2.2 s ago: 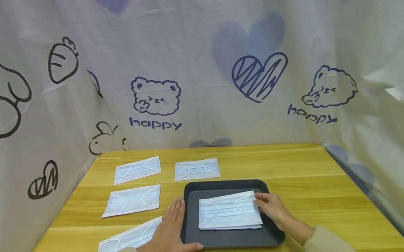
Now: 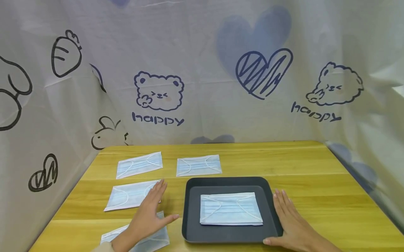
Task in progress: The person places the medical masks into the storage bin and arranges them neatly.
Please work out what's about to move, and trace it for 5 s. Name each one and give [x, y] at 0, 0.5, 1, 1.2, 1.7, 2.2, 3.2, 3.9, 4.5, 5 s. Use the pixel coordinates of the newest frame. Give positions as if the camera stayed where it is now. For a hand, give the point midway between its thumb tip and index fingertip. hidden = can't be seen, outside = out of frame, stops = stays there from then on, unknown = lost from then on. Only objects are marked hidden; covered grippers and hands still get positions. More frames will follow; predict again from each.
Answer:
light blue medical mask: [133, 195] [133, 195] [133, 195] [133, 195] [133, 195] [135, 195] [134, 194] [134, 193] [133, 192] [133, 187]
left hand: [174, 194] [148, 178] [126, 174] [119, 176] [116, 185] [116, 191] [115, 193] [115, 192] [115, 190] [114, 187]

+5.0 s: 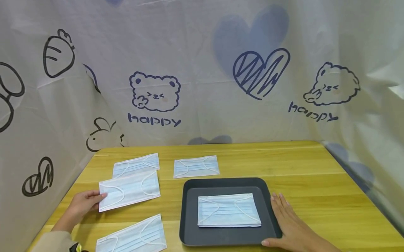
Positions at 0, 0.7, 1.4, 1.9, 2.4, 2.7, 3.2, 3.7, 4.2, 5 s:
light blue medical mask: [129, 190] [132, 187] [149, 189] [167, 192] [185, 197] [198, 201] [215, 203] [225, 205] [228, 205] [228, 208]
left hand: [110, 189] [115, 189] [131, 191] [146, 195] [162, 198] [174, 200] [188, 200] [199, 200] stops

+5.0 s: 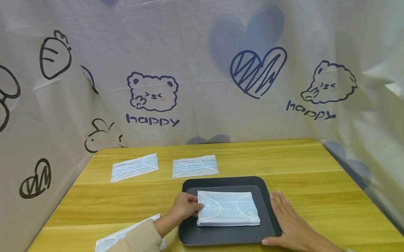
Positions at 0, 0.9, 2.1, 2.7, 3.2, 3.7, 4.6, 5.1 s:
left hand: [201, 200] [198, 189] [175, 163] [173, 160] [174, 159] [177, 164] [177, 169] [175, 170]

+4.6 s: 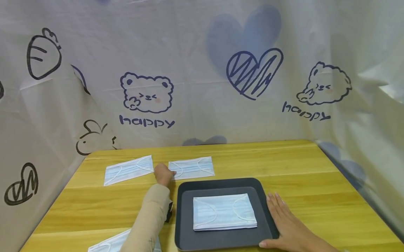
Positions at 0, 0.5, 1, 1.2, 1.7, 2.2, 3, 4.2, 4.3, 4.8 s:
light blue medical mask: [191, 168] [190, 168] [188, 166] [187, 167] [187, 167] [186, 167] [182, 166] [199, 174] [201, 175] [215, 187]
left hand: [173, 170] [170, 172] [170, 165] [169, 165] [168, 164] [168, 163] [166, 160] [179, 166] [181, 168] [194, 177]

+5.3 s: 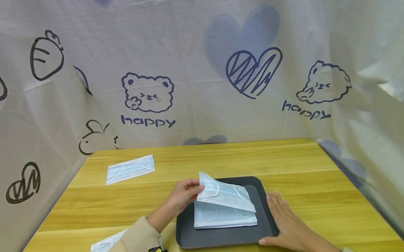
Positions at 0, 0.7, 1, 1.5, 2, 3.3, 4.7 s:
light blue medical mask: [225, 194] [225, 200] [226, 203] [225, 206] stops
left hand: [204, 182] [204, 189] [203, 193] [199, 200] [197, 204] [180, 189] [120, 210]

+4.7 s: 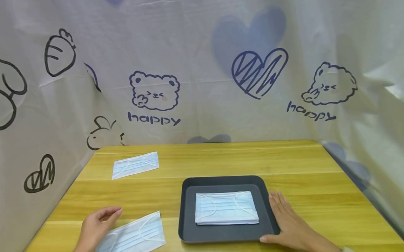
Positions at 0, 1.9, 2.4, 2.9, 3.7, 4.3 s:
light blue medical mask: [131, 237] hidden hidden [136, 231] [138, 227] [136, 222]

